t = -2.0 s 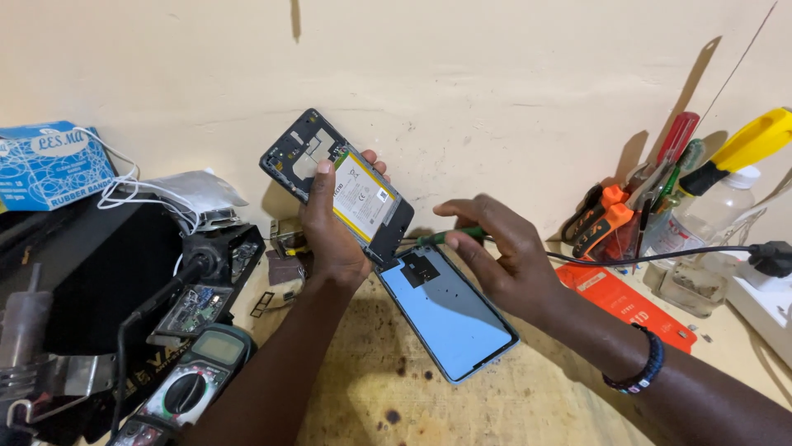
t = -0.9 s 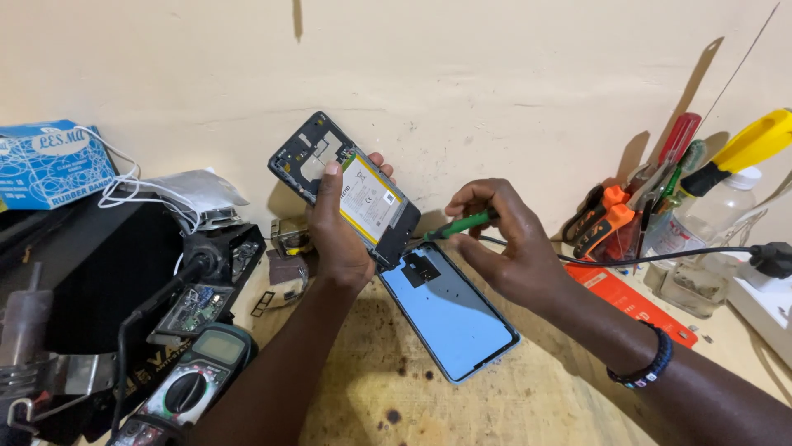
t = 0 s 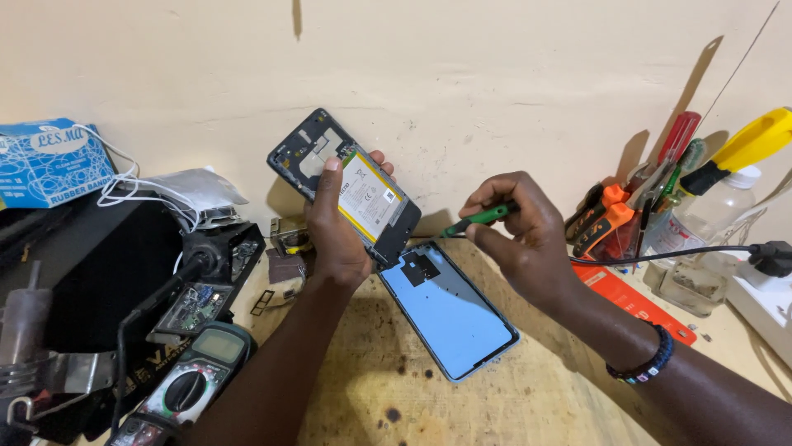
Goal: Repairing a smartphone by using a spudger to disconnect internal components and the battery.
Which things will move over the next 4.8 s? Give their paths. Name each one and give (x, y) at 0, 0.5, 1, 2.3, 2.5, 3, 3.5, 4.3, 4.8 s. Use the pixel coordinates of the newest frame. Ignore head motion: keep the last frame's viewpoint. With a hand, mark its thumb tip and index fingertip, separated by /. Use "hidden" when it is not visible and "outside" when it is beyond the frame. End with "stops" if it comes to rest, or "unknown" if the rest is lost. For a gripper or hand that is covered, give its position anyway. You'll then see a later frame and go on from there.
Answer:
opened smartphone with exposed battery: (345, 187) (413, 241) (416, 254) (356, 188) (355, 188) (350, 186) (339, 184) stops
small green screwdriver: (474, 222) (493, 230) (495, 232) (481, 225) (478, 226) (466, 230) (453, 230) stops
left hand: (338, 163)/(372, 151) (433, 195)/(457, 222) (442, 206)/(456, 236) (332, 158)/(389, 149) (330, 157)/(387, 147) (326, 157)/(380, 146) (319, 159)/(367, 147) (326, 167)/(366, 152) (327, 167)/(366, 151)
right hand: (470, 227)/(475, 200) (492, 230)/(491, 209) (496, 222)/(500, 205) (472, 225)/(496, 217) (473, 226)/(495, 219) (466, 233)/(479, 230) (456, 226)/(445, 203) (460, 225)/(446, 208) (456, 239)/(447, 206)

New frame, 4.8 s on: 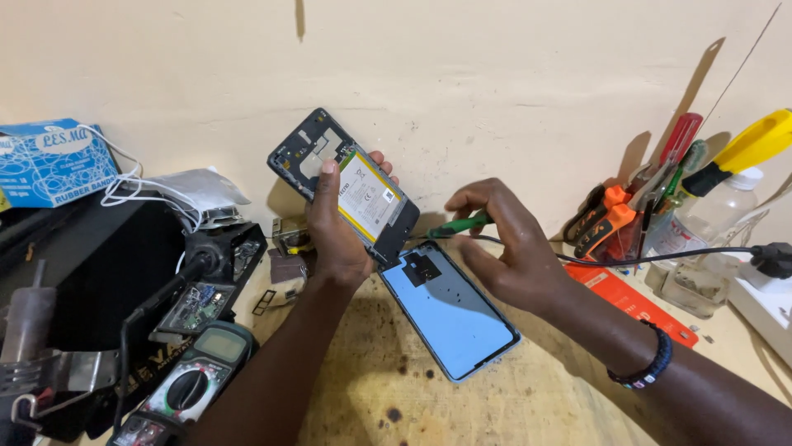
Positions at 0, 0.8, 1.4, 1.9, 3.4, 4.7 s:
right hand: (459, 239)/(449, 206) (467, 232)/(462, 212) (467, 235)/(466, 221) (472, 229)/(475, 220) (457, 226)/(454, 196) (459, 232)/(465, 215)

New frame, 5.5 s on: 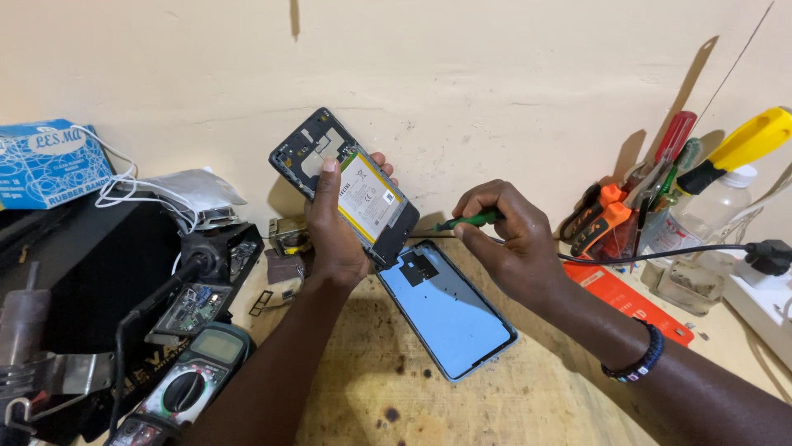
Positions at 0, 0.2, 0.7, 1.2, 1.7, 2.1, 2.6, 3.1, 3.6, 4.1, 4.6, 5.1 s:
opened smartphone with exposed battery: (345, 187) (345, 188) (345, 187) (345, 187) (348, 189) (345, 189) (346, 189) (346, 189) (348, 188) (378, 211) (406, 246) (400, 240)
small green screwdriver: (462, 222) (462, 221) (459, 221) (457, 217) (461, 218) (460, 221) (460, 214) (462, 215) (464, 213) (486, 218) (492, 227) (501, 223)
left hand: (334, 167)/(373, 154) (332, 166)/(372, 153) (332, 165)/(374, 152) (330, 166)/(374, 153) (334, 168)/(374, 156) (332, 167)/(375, 155) (336, 168)/(376, 156) (334, 168)/(372, 156) (335, 169)/(372, 156) (381, 172)/(423, 181) (424, 205)/(442, 230) (419, 202)/(432, 226)
right hand: (460, 227)/(467, 219) (460, 225)/(468, 218) (457, 225)/(463, 219) (463, 223)/(448, 196) (460, 224)/(457, 191) (463, 217)/(458, 199) (454, 226)/(465, 190) (461, 217)/(467, 189) (464, 219)/(468, 192) (485, 218)/(490, 196) (490, 223)/(492, 207) (498, 218)/(505, 204)

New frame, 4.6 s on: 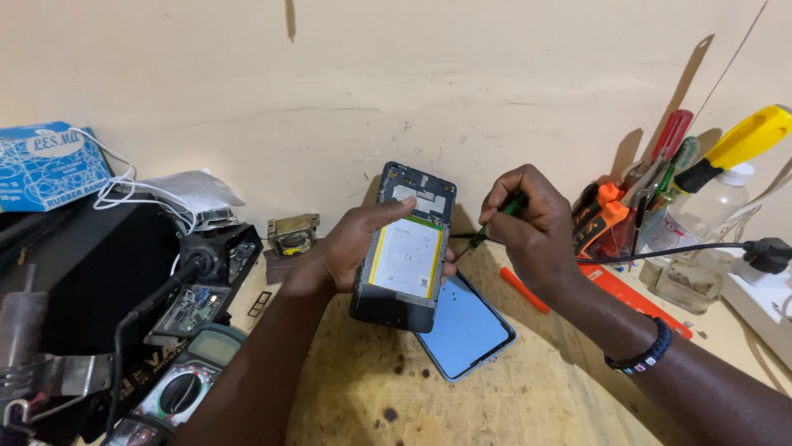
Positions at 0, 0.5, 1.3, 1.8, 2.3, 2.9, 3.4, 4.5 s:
opened smartphone with exposed battery: (405, 247) (399, 240) (370, 195) (366, 193) (364, 192) (358, 190) (346, 186) (356, 193)
small green screwdriver: (490, 227) (499, 223) (482, 216) (478, 217) (488, 210) (474, 213) (456, 218) (468, 211)
left hand: (422, 206)/(440, 230) (417, 203)/(430, 226) (355, 162)/(416, 166) (356, 165)/(412, 163) (356, 164)/(408, 161) (347, 163)/(394, 159) (338, 169)/(374, 159) (349, 174)/(389, 163)
right hand: (489, 223)/(490, 207) (496, 218)/(503, 204) (482, 215)/(499, 205) (478, 213)/(496, 207) (486, 206)/(505, 202) (475, 212)/(481, 207) (462, 216)/(453, 205) (474, 207)/(472, 183)

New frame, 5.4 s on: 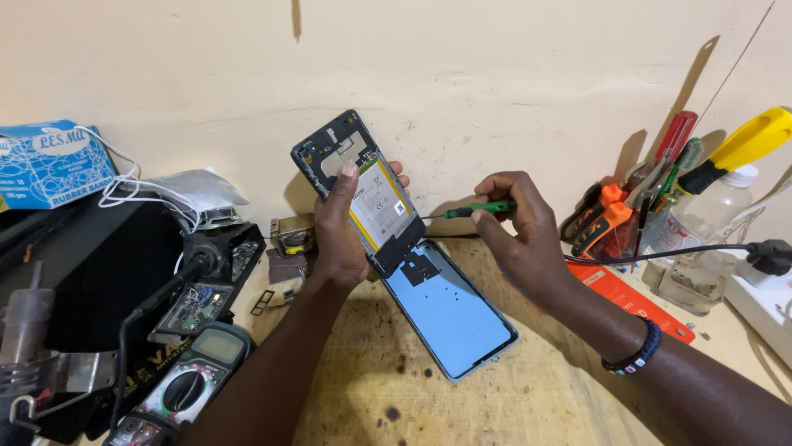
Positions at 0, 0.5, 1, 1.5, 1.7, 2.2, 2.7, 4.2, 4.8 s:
small green screwdriver: (471, 211) (471, 211) (471, 214) (470, 210) (470, 211) (469, 213) (483, 215) stops
left hand: (351, 172)/(392, 163) (352, 174)/(388, 164) (350, 172)/(386, 161) (353, 174)/(386, 165) (353, 172)/(386, 163) (353, 170)/(384, 162) (365, 165)/(395, 164) (344, 155)/(398, 152) (347, 158)/(393, 152)
right hand: (477, 212)/(479, 191) (466, 211)/(479, 191) (476, 201)/(476, 201) (473, 208)/(478, 189) (466, 205)/(479, 194) (470, 210)/(480, 192) (481, 218)/(488, 192) (498, 205)/(518, 187) (489, 210)/(507, 199)

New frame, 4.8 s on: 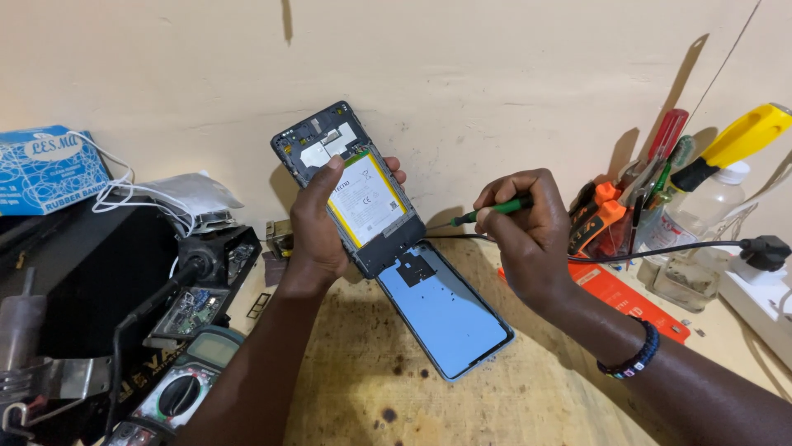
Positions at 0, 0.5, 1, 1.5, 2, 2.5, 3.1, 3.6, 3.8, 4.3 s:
opened smartphone with exposed battery: (349, 190) (335, 184) (333, 184) (340, 186) (342, 187) (341, 187) (339, 186) (340, 187) (342, 186) (352, 188)
small green screwdriver: (483, 213) (458, 220) (454, 217) (461, 215) (460, 217) (460, 214) (459, 211) (460, 213) (469, 211) (471, 218)
left hand: (340, 159)/(386, 153) (328, 162)/(363, 150) (326, 163)/(360, 148) (337, 167)/(366, 154) (336, 168)/(369, 153) (337, 168)/(367, 154) (336, 167)/(366, 153) (336, 166)/(368, 152) (340, 168)/(369, 155) (354, 171)/(388, 159)
right hand: (483, 210)/(500, 198) (463, 217)/(458, 206) (448, 230)/(450, 187) (459, 211)/(460, 196) (465, 217)/(456, 194) (454, 216)/(466, 187) (462, 217)/(464, 190) (464, 219)/(464, 196) (468, 217)/(474, 196) (470, 224)/(476, 205)

